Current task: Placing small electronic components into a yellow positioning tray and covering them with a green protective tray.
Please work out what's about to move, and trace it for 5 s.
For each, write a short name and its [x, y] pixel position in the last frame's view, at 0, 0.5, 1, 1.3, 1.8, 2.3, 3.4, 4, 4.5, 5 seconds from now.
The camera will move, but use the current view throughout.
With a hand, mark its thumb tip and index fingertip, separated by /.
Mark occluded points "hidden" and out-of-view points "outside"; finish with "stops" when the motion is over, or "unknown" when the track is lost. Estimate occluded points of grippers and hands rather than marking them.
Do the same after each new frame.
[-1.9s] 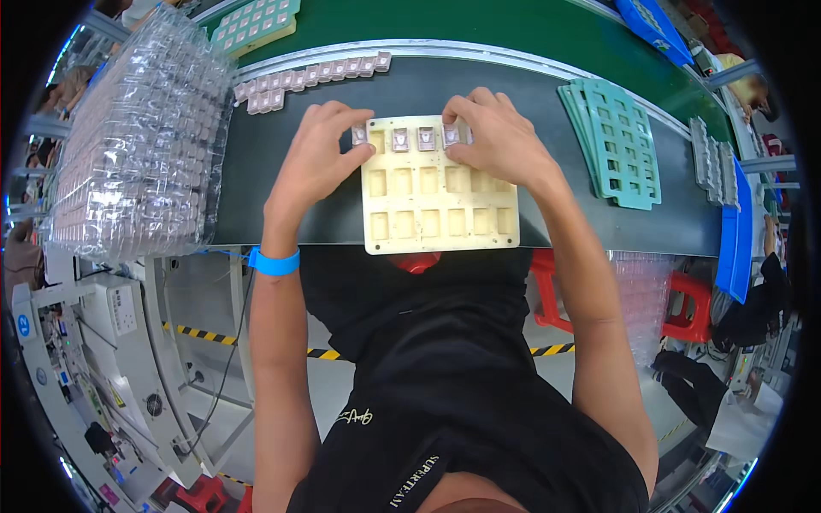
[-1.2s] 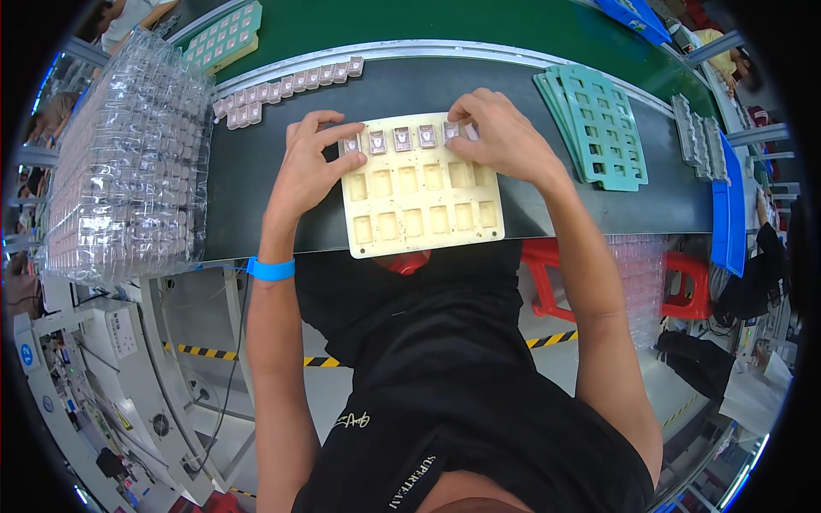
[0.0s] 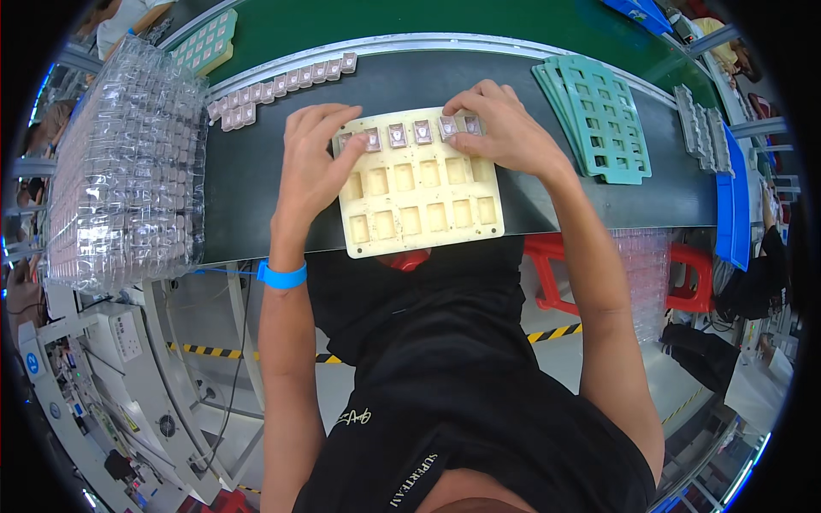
bunch of small pink components: [239, 117] [239, 117] [239, 117] [242, 118] [279, 119] [299, 119] [398, 177] [378, 181] stops
bunch of small pink components: [333, 69] [333, 69] [333, 69] [333, 69] [341, 66] [335, 74] [456, 169] stops
left hand: [362, 140]/[358, 113] [328, 150]/[329, 130] [275, 139]/[269, 120] [258, 125]/[252, 107] [294, 132]/[292, 122] [301, 129]/[297, 101] [405, 193]/[404, 161] [379, 202]/[383, 162] [359, 195]/[379, 166] [354, 197]/[365, 169]
right hand: [458, 142]/[455, 112] [479, 137]/[471, 109] [493, 131]/[480, 99] [404, 86]/[398, 64] [359, 73]/[359, 49] [338, 86]/[332, 64] [458, 183]/[448, 154] [480, 184]/[468, 144] [491, 182]/[478, 147] [440, 183]/[439, 155]

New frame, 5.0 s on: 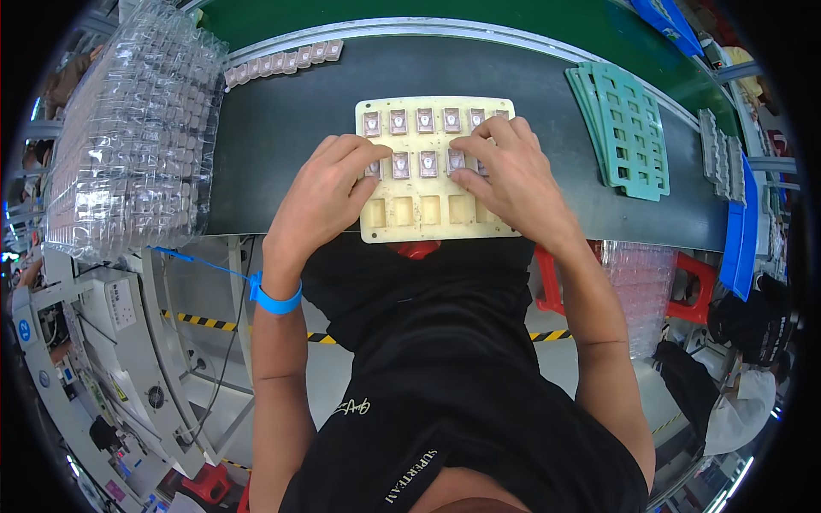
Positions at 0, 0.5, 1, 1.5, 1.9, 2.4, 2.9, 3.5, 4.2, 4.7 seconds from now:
bunch of small pink components: [278, 63] [278, 63] [278, 63] [278, 63] [264, 66] [284, 66] [311, 83] [293, 89] [308, 93] [431, 210]
bunch of small pink components: [319, 53] [319, 53] [319, 53] [319, 53] [319, 53] [320, 56] [339, 69] [333, 74] [332, 78] [458, 212]
left hand: [371, 179]/[385, 151] [353, 176]/[357, 145] [339, 163]/[341, 139] [327, 154]/[330, 134] [274, 84]/[268, 68] [303, 72]/[298, 60] [319, 89]/[316, 67] [298, 97]/[290, 62] [317, 97]/[311, 75] [422, 227]/[432, 191]
right hand: [462, 174]/[463, 145] [513, 175]/[510, 136] [503, 177]/[505, 148] [497, 178]/[495, 150] [459, 106]/[459, 79] [328, 73]/[325, 42] [345, 78]/[341, 60] [343, 85]/[334, 63] [339, 90]/[333, 68] [461, 231]/[455, 197]

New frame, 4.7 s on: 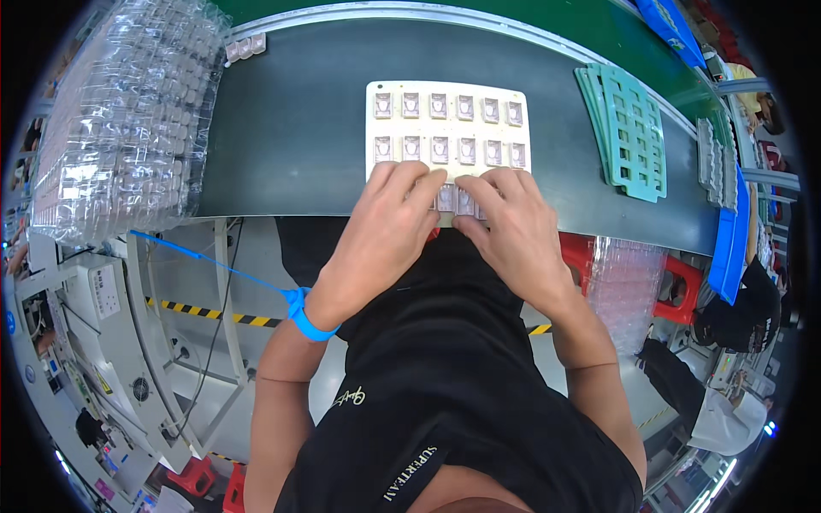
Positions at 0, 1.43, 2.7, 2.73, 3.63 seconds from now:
bunch of small pink components: [440, 198] [410, 197] [427, 197] stops
bunch of small pink components: [468, 200] [493, 199] stops
left hand: [428, 214]/[441, 178] [381, 212]/[394, 179] [423, 219]/[433, 196] [425, 218]/[436, 195] [431, 211]/[448, 192]
right hand: [467, 221]/[464, 185] [509, 220]/[508, 184] [471, 211]/[473, 184] [471, 212]/[473, 184] [492, 216]/[490, 179]

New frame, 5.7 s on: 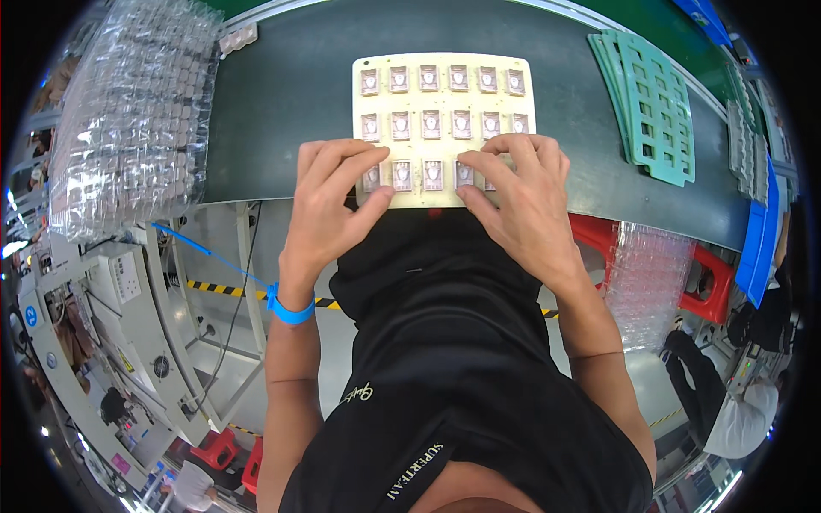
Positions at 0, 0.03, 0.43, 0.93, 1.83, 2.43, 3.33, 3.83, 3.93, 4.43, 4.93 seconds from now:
yellow positioning tray: [444, 130] [444, 130] [444, 130] [444, 130] [442, 129] [428, 92] [434, 90] stops
left hand: [385, 189]/[387, 156] [383, 190]/[384, 155] [386, 193]/[385, 158] [357, 179]/[356, 146] [373, 144]/[372, 117] [370, 104]/[364, 81] [388, 89]/[386, 68] [385, 90]/[385, 71] [383, 91]/[385, 72] [382, 101]/[382, 79] [368, 108]/[365, 83]
right hand: [468, 190]/[467, 162] [469, 190]/[468, 161] [480, 190]/[475, 157] [524, 195]/[525, 162] [511, 220]/[526, 154] [505, 174]/[529, 117] [512, 145]/[523, 93] outside outside [518, 2]/[509, 1] [509, 11]/[506, 9]

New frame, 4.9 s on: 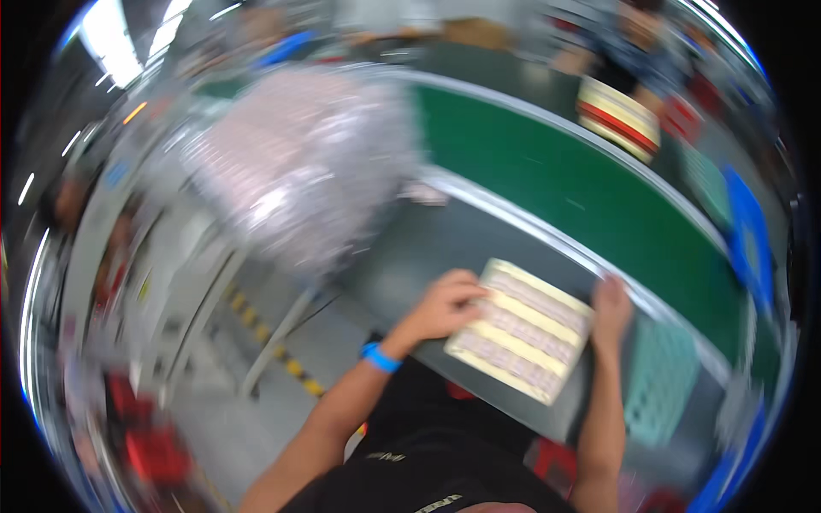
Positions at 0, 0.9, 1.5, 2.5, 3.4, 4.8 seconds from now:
green protective tray: [663, 382] [675, 400] [672, 394] [701, 383] [651, 362] [468, 290]
bunch of small pink components: [525, 403] [525, 403] [525, 403] [525, 403] [525, 403] [535, 367]
left hand: [477, 312]/[486, 294] [455, 283]/[471, 270] [457, 289]/[471, 277] [468, 298]/[481, 285] [468, 287]/[478, 277] [389, 273]/[402, 250]
right hand: [601, 282]/[601, 276] [621, 389]/[644, 381] [626, 387]/[640, 377] [717, 445]/[723, 425] [661, 393]/[667, 377] [535, 378]/[547, 360]

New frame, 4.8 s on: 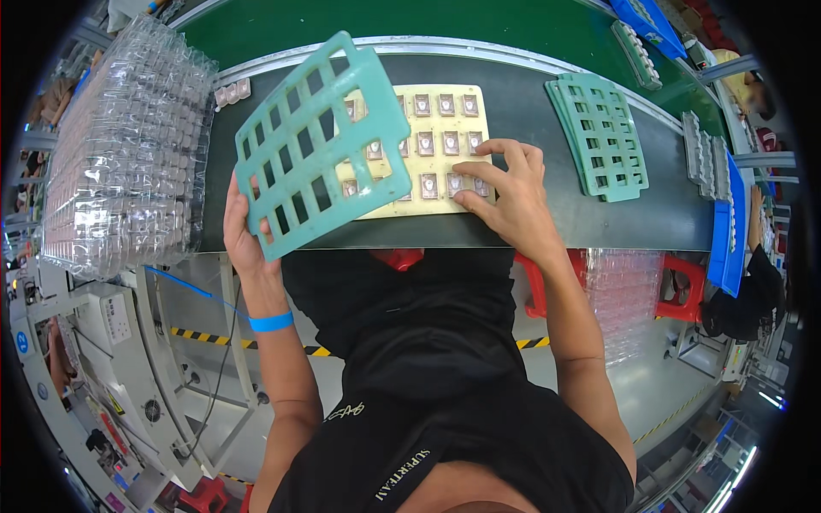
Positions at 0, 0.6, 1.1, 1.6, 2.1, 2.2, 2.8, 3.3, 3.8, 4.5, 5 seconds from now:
green protective tray: [318, 145] [332, 152] [332, 154] [334, 153] [402, 139] [408, 136] [409, 148] stops
left hand: [237, 191]/[241, 162] [246, 192]/[249, 162] [246, 193]/[248, 163] [246, 194]/[247, 163] [300, 146]/[295, 112] [313, 138]/[308, 108] [313, 155]/[316, 122] [316, 151]/[321, 121] stops
right hand: [463, 196]/[463, 169] [462, 196]/[462, 169] [464, 199]/[464, 174] [467, 196]/[466, 169] [510, 125]/[502, 107] [511, 125]/[505, 108] [508, 138]/[497, 124] [509, 140]/[496, 129] stops

